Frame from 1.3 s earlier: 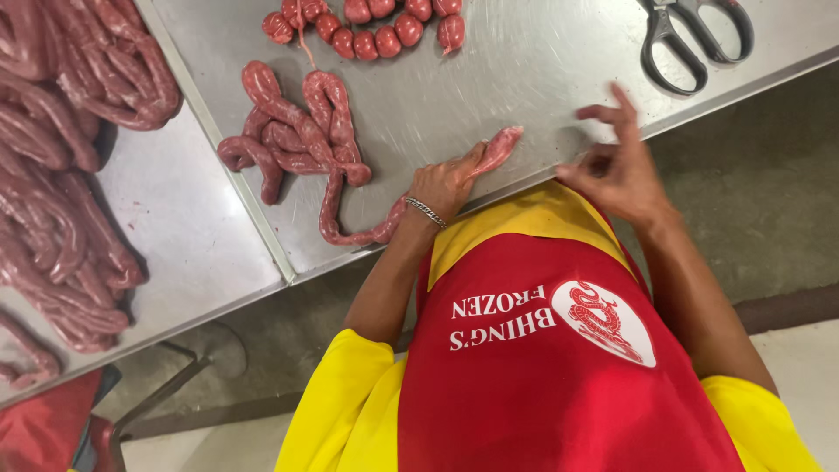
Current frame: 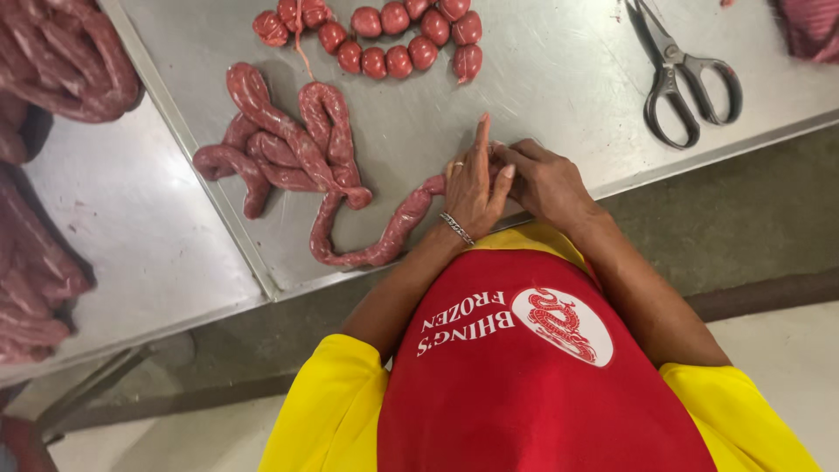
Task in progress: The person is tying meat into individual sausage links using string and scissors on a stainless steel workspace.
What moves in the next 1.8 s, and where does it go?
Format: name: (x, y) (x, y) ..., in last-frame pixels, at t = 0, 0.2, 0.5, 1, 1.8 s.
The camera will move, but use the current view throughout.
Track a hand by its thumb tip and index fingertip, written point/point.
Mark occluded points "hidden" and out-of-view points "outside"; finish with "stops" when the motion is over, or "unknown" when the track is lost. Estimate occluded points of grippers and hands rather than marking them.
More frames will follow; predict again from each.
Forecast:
long raw sausage strand: (393, 240) (392, 227) (392, 221) (385, 223) (355, 233)
thin white tying string: (515, 173) (511, 167) (534, 182) (541, 196) (461, 182)
left hand: (510, 171)/(481, 119) (515, 177)/(500, 128) (522, 189)/(513, 133) (519, 189)/(511, 135) (481, 182)/(458, 135)
right hand: (502, 191)/(494, 150) (518, 182)/(507, 163) (543, 172)/(537, 156) (550, 166)/(552, 162) (539, 236)/(534, 183)

